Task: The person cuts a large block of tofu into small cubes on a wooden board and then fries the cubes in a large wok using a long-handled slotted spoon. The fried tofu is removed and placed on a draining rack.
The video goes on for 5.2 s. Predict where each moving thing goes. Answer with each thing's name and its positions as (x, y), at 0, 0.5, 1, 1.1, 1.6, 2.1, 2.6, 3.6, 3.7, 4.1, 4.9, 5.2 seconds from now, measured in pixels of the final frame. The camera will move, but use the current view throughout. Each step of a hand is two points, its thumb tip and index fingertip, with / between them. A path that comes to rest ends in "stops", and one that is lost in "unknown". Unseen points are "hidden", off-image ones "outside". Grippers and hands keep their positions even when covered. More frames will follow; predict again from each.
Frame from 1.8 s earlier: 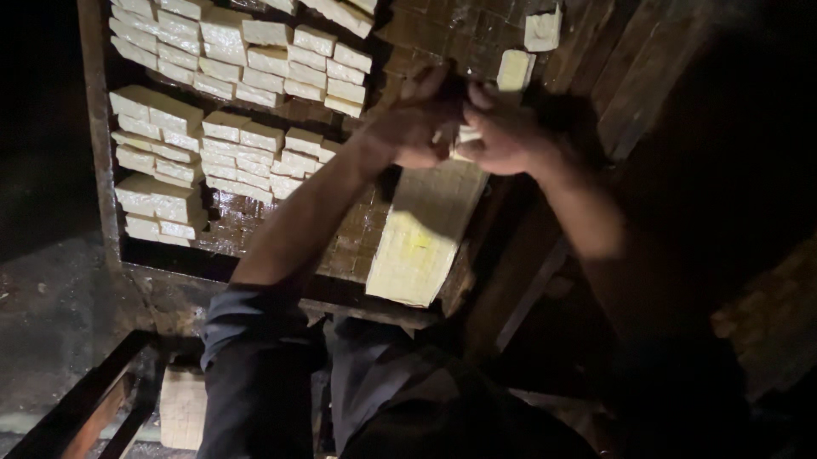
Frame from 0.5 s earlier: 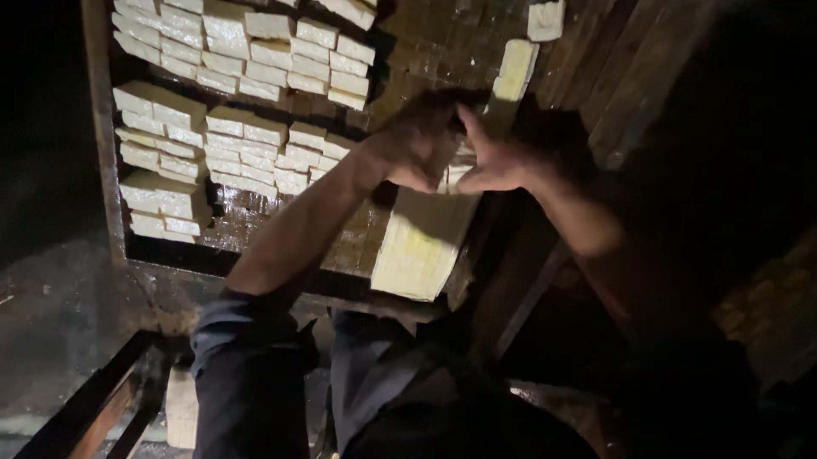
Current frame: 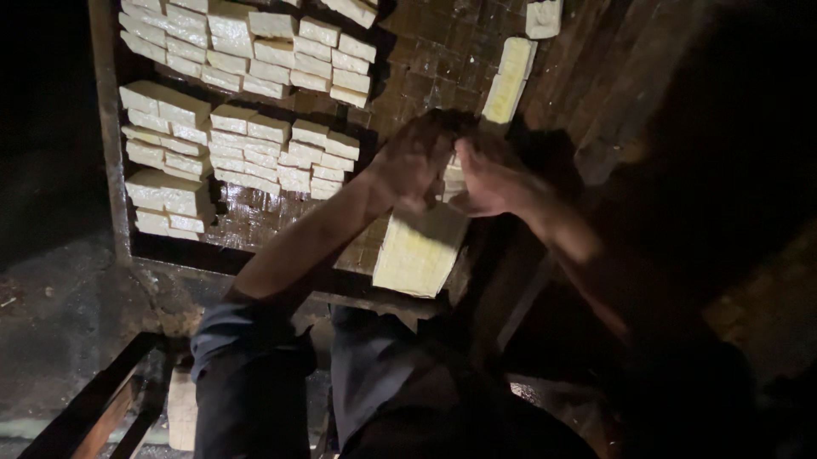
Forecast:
bunch of white tofu slices: (453, 179) (454, 187) (455, 67) (449, 56) (438, 41) (435, 43) (416, 41) (420, 24) (420, 22) (421, 16) stops
left hand: (430, 208)/(449, 133) (454, 186)/(468, 112) (431, 70)/(490, 11) (445, 77)/outside (416, 63)/outside (419, 87)/outside (420, 96)/(411, 65) (418, 90)/(423, 61) (418, 91)/(413, 57) (398, 79)/(408, 25) (388, 71)/(428, 4) (414, 63)/outside
right hand: (454, 203)/(458, 143) (447, 205)/(457, 127) (481, 115)/(459, 46) (473, 104)/(470, 13) (467, 95)/(466, 9) (446, 106)/outside (443, 53)/(426, 12) (451, 77)/(418, 60) (450, 82)/(413, 59) (469, 42)/outside outside outside

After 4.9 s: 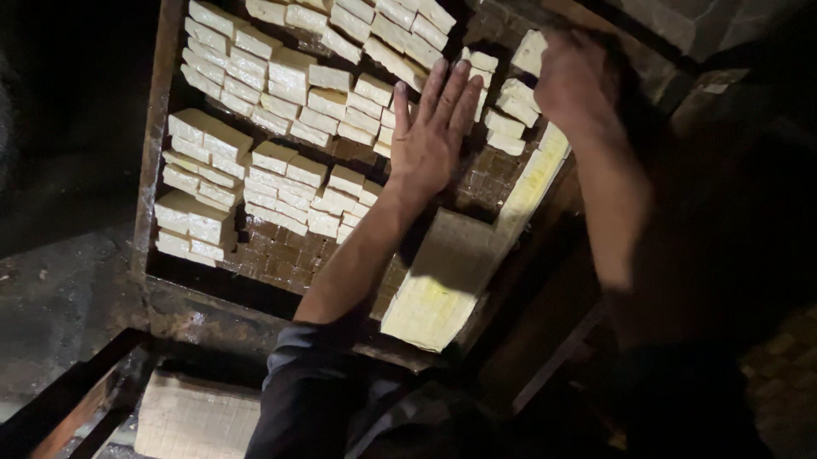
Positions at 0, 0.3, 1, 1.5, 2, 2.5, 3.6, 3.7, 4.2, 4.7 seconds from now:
bunch of white tofu slices: (500, 105) (500, 105) (482, 102) (491, 88) (503, 82) (496, 90) stops
square white tofu piece: (601, 112) (601, 112) (601, 112) (601, 112) (601, 112) (596, 115) (547, 168) (539, 162) hidden hidden
handful of tofu edge slices: (536, 179) (536, 179) (536, 179) (536, 179) (536, 179) (536, 179) (541, 226) (538, 229) (512, 269) (467, 305)
left hand: (426, 126)/(474, 74) (453, 123)/(480, 69) (506, 155)/(508, 134) (492, 145)/(489, 119) (477, 132)/(451, 98) (514, 222)/(509, 181) (499, 164)/(506, 156) (497, 166)/(504, 161) (485, 160)/(507, 157) (455, 164)/(482, 169)
right hand: (550, 57)/(542, 21) (546, 69)/(555, 38) (513, 98)/(513, 69) (526, 80)/(538, 36) (534, 92)/(533, 68) (585, 127)/(592, 80) (550, 149)/(551, 110) (539, 153)/(547, 114) (506, 185)/(501, 154) (469, 200)/(476, 182)

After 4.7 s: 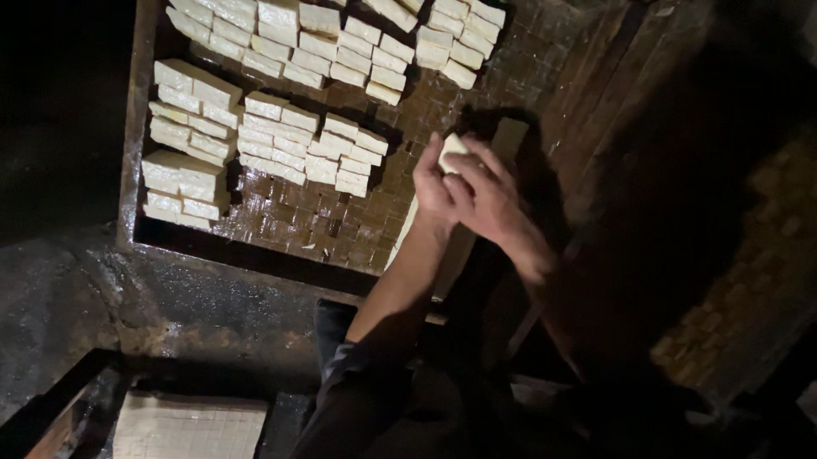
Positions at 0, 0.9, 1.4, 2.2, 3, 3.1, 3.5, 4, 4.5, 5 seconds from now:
handful of tofu edge slices: (453, 153) (422, 175) (435, 176) (424, 194) (414, 215) (414, 219) (397, 233) (376, 273) (347, 273) (319, 288)
left hand: (436, 137)/(464, 139) (402, 152)/(430, 134) (394, 160)/(427, 142) (382, 177)/(405, 155) (374, 192)/(405, 169) (372, 192)/(404, 169) (363, 198)/(387, 177) (334, 229)/(372, 212) (305, 226)/(348, 212) (302, 229)/(331, 219)
right hand: (453, 168)/(458, 148) (495, 156)/(505, 125) (458, 191)/(475, 160) (511, 162)/(526, 123) (496, 180)/(517, 163) (497, 173)/(523, 160) (499, 190)/(524, 171) (477, 213)/(501, 196) (480, 185)/(499, 182) (506, 203)/(519, 190)

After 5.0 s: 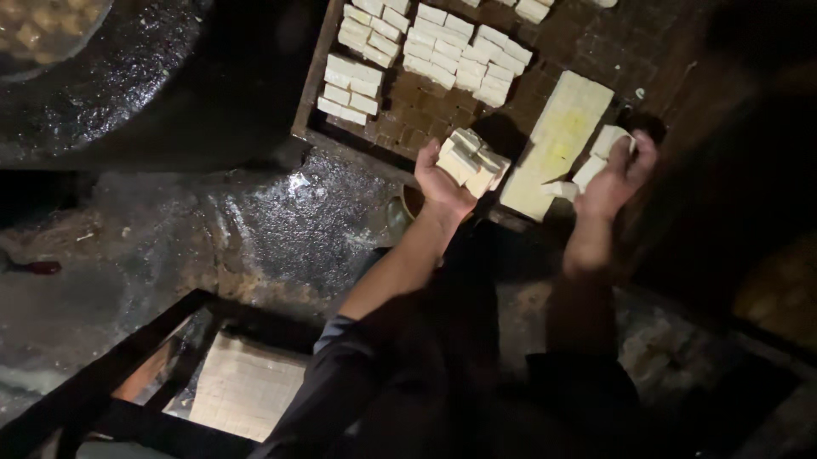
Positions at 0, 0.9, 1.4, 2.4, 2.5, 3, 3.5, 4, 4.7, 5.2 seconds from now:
handful of tofu edge slices: (471, 162) (491, 132) (500, 123) (469, 124) (472, 125) (469, 127) (467, 113) (436, 129) (400, 111) (378, 108)
left hand: (437, 141)/(467, 131) (449, 123)/(483, 102) (457, 113)/(494, 89) (420, 90)/(472, 86) (423, 86)/(477, 85) (423, 88)/(471, 85) (437, 96)/(474, 94) (404, 105)/(442, 98) (368, 95)/(401, 87) (343, 72)/(387, 72)
right hand: (622, 142)/(634, 131) (507, 171)/(518, 151) (580, 170)/(580, 142) (556, 186)/(566, 175) (554, 191)/(558, 183) (547, 196)/(550, 189) (464, 153)/(469, 121) (422, 157)/(451, 96) (384, 126)/(418, 95) (368, 115)/(402, 95)

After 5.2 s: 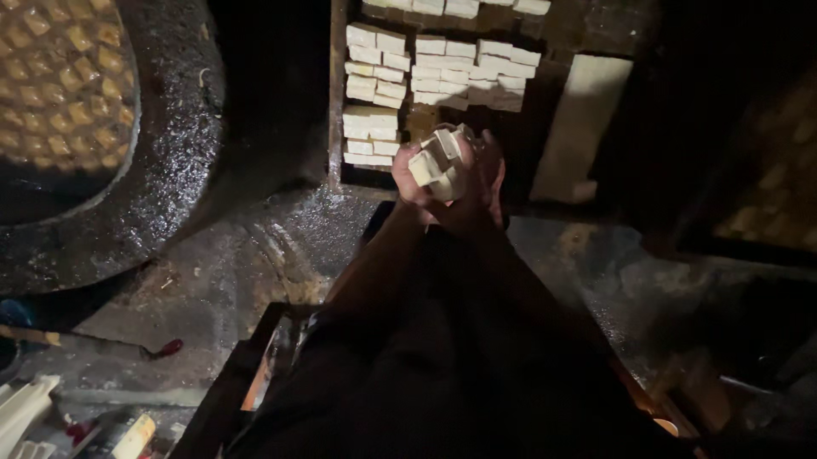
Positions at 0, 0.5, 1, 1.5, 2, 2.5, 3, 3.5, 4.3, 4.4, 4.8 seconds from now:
handful of tofu edge slices: (440, 162) (482, 174) (474, 136) (500, 144) (495, 138) (491, 134) (513, 142) (522, 146) stops
yellowish slab of cut tofu: (581, 128) (581, 128) (581, 128) (581, 128) (581, 128) (581, 128) (581, 128) (581, 128) (619, 146) (616, 147) (624, 146)
small white tofu slice: (585, 191) (585, 191) (585, 191) (585, 191) (585, 191) (585, 191) hidden hidden (472, 171) (469, 168) (475, 158)
left hand: (410, 147)/(448, 138) (464, 144)/(471, 142) (459, 139)/(462, 131) (496, 150)/(470, 118) (493, 143)/(467, 108) (490, 145)/(469, 122) (490, 154)/(472, 128) (576, 174)/(571, 165) (482, 162)/(471, 151) (482, 165)/(477, 152) (496, 160)/(485, 142)
right hand: (433, 169)/(455, 141) (485, 161)/(500, 143) (463, 145)/(481, 118) (507, 151)/(525, 130) (505, 155)/(512, 134) (509, 162)/(518, 149) (573, 186)/(595, 173) (577, 159)/(584, 139) (620, 92)/(621, 82) (619, 106)/(622, 87) (625, 109)/(621, 93)

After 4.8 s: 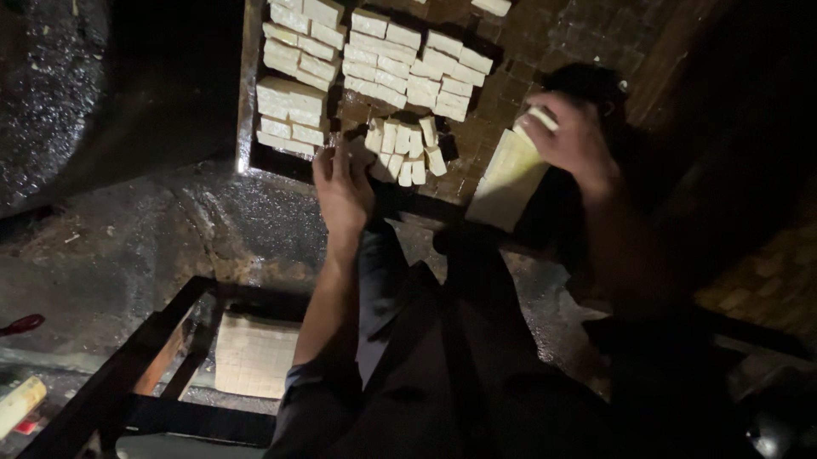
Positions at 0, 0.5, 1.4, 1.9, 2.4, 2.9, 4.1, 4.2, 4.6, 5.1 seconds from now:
yellowish slab of cut tofu: (513, 168) (514, 160) (508, 183) (476, 193) (454, 192) (437, 188) (442, 176) (440, 178) (448, 174) (449, 171)
left hand: (358, 161)/(344, 138) (504, 195)/(503, 180) (462, 172)/(463, 159) (439, 172)/(474, 164) (410, 171)/(451, 155) (397, 165)/(434, 159) (412, 156)/(451, 149) (409, 154)/(451, 146) (400, 153)/(449, 141) (410, 147)/(452, 136)
right hand: (520, 125)/(524, 105) (502, 153)/(512, 123) (496, 185)/(502, 144) (466, 201)/(503, 159) (484, 216)/(491, 194) (465, 209)/(469, 195) (462, 181)/(459, 159) (461, 190)/(463, 166) (462, 205)/(473, 189) (514, 203)/(517, 184)

